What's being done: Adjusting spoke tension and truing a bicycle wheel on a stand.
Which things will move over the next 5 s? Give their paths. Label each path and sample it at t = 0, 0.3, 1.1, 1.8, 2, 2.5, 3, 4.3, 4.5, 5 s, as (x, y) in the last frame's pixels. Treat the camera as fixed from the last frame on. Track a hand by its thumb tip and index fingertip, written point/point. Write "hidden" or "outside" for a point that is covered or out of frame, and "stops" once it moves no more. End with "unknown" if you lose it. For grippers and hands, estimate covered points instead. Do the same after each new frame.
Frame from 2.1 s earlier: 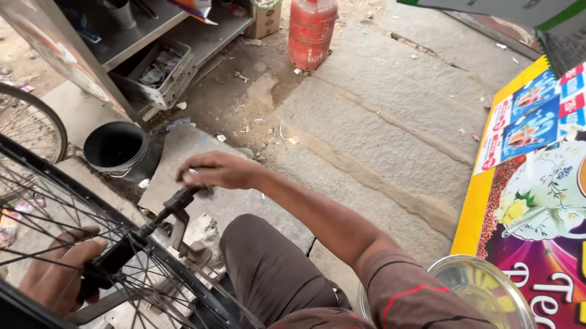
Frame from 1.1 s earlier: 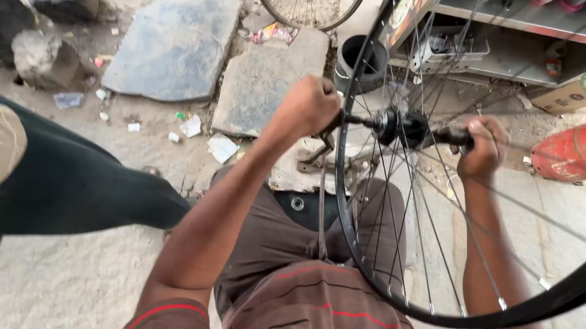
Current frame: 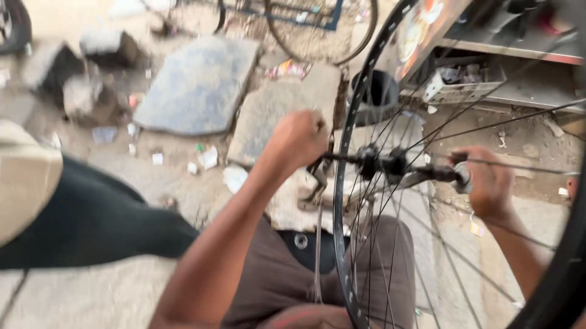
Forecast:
black spoked bicycle wheel: (385, 164) (375, 170) (365, 165) (362, 168) (364, 166) (365, 165) (366, 163) (388, 153) (390, 154) (393, 148)
silver truing stand clamp knob: (463, 176) (455, 185) hidden hidden hidden hidden hidden (472, 174) stops
silver truing stand clamp knob: (316, 144) (310, 149) (296, 142) (296, 141) (296, 142) (299, 142) (296, 137) (297, 132) stops
left hand: (321, 131)/(317, 133) (320, 133)/(317, 132) (313, 128)/(311, 125) (311, 130)/(310, 128) (315, 129)/(310, 126) (315, 127)/(312, 125) (318, 124)/(314, 120) (340, 151)/(353, 151) (342, 149)/(351, 152) (347, 152)/(351, 152)
right hand: (450, 169)/(448, 161) (453, 158)/(439, 170) (449, 157)/(429, 169) (447, 165)/(429, 173) (447, 183)/(438, 170) (454, 164)/(436, 164) (457, 177)/(455, 164) (374, 245)/(357, 212) (427, 245)/(382, 238) (483, 47)/(430, 53)

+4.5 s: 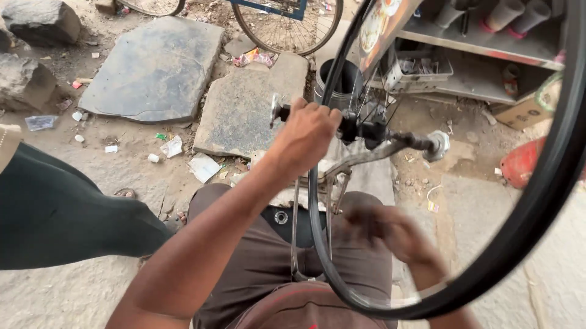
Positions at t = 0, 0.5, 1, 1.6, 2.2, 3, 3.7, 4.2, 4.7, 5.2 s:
left hand: (321, 122)/(329, 125) (325, 124)/(329, 125) (321, 129)/(332, 119) (282, 220)/(284, 218) (296, 217)/(294, 212) (307, 223)/(301, 217) stops
right hand: (398, 209)/(357, 208) (448, 25)/(402, 31) (339, 219)/(335, 225) (323, 232)/(324, 235) (337, 238)/(340, 230) (340, 293)/(336, 271) (332, 294)/(337, 268) (336, 295)/(338, 267) (329, 293)/(336, 268) (328, 294)/(337, 268)

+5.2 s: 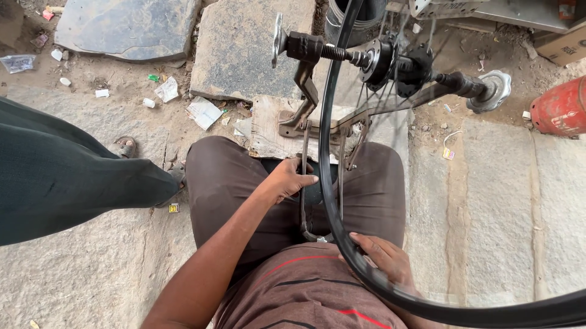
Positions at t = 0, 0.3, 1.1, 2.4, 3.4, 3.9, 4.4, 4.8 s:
round metal spoke wrench: hidden hidden hidden (346, 213) (343, 224) (342, 219) (338, 203) (348, 228)
left hand: (317, 180)/(311, 174) (317, 179)/(311, 174) (317, 182)/(312, 176) (348, 216)/(354, 205) (337, 227)/(360, 219) (349, 227)/(337, 215) (333, 210)/(340, 200) (341, 237)/(352, 214)
right hand: (343, 259)/(354, 233) (354, 257)/(356, 232) (372, 254)/(359, 239) (361, 183)/(351, 149) (358, 185)/(344, 147) (355, 183)/(342, 142) (351, 178)/(344, 137) (348, 172)/(344, 132)

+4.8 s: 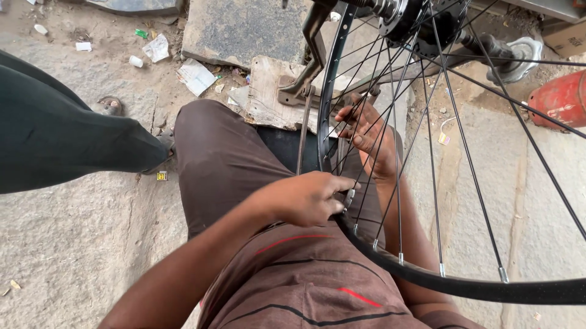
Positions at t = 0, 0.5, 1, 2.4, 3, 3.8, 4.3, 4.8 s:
round metal spoke wrench: (349, 198) (351, 204) (354, 205) (342, 155) (338, 165) (340, 171) stops
left hand: (341, 207)/(353, 185) (361, 210)/(369, 198) (354, 208)/(369, 204) (336, 157)/(348, 140) (343, 173)/(345, 162) (343, 172)/(343, 158) (336, 182)/(341, 168) (341, 184)/(349, 166)
right hand: (354, 139)/(351, 97) (356, 140)/(355, 100) (360, 145)/(354, 100) (372, 155)/(358, 126) (372, 154)/(360, 124) (378, 158)/(362, 124) (372, 156)/(359, 121) (372, 156)/(360, 122)

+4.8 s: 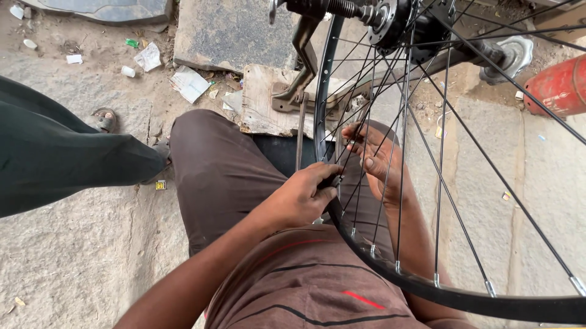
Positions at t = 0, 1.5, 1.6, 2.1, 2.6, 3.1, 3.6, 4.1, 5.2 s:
black spoked bicycle wheel: (409, 27) (404, 25) (403, 24) (407, 27) (411, 30) (409, 33) (403, 43) (394, 32) (402, 26)
round metal spoke wrench: (332, 181) (335, 185) (335, 186) (341, 176) (346, 198) (344, 201) (341, 204) (342, 200) (345, 194)
left hand: (337, 191)/(345, 173) (343, 195)/(346, 183) (336, 191)/(345, 181) (335, 183)/(338, 170) (348, 215)/(343, 186) (339, 206)/(355, 201) (343, 218)/(350, 200) (337, 205)/(353, 195) (345, 193)/(337, 179)
right hand: (366, 163)/(353, 129) (365, 160)/(349, 126) (363, 159)/(349, 126) (359, 155)/(347, 117) (358, 152)/(349, 114) (356, 154)/(347, 116) (353, 157)/(346, 119) (351, 151)/(344, 121) (361, 154)/(337, 127)

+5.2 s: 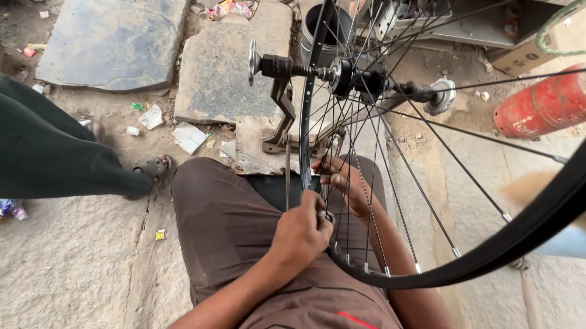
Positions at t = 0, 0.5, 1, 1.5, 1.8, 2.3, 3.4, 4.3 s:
left hand: (326, 216)/(319, 204) (320, 30)/(316, 13) (310, 44)/(317, 45) (308, 48)/(308, 62) (287, 122)/(290, 124) (297, 188)/(285, 173) (298, 185)/(287, 167) (299, 184)/(289, 164)
right hand: (335, 180)/(317, 161) (421, 191)/(371, 197) unknown

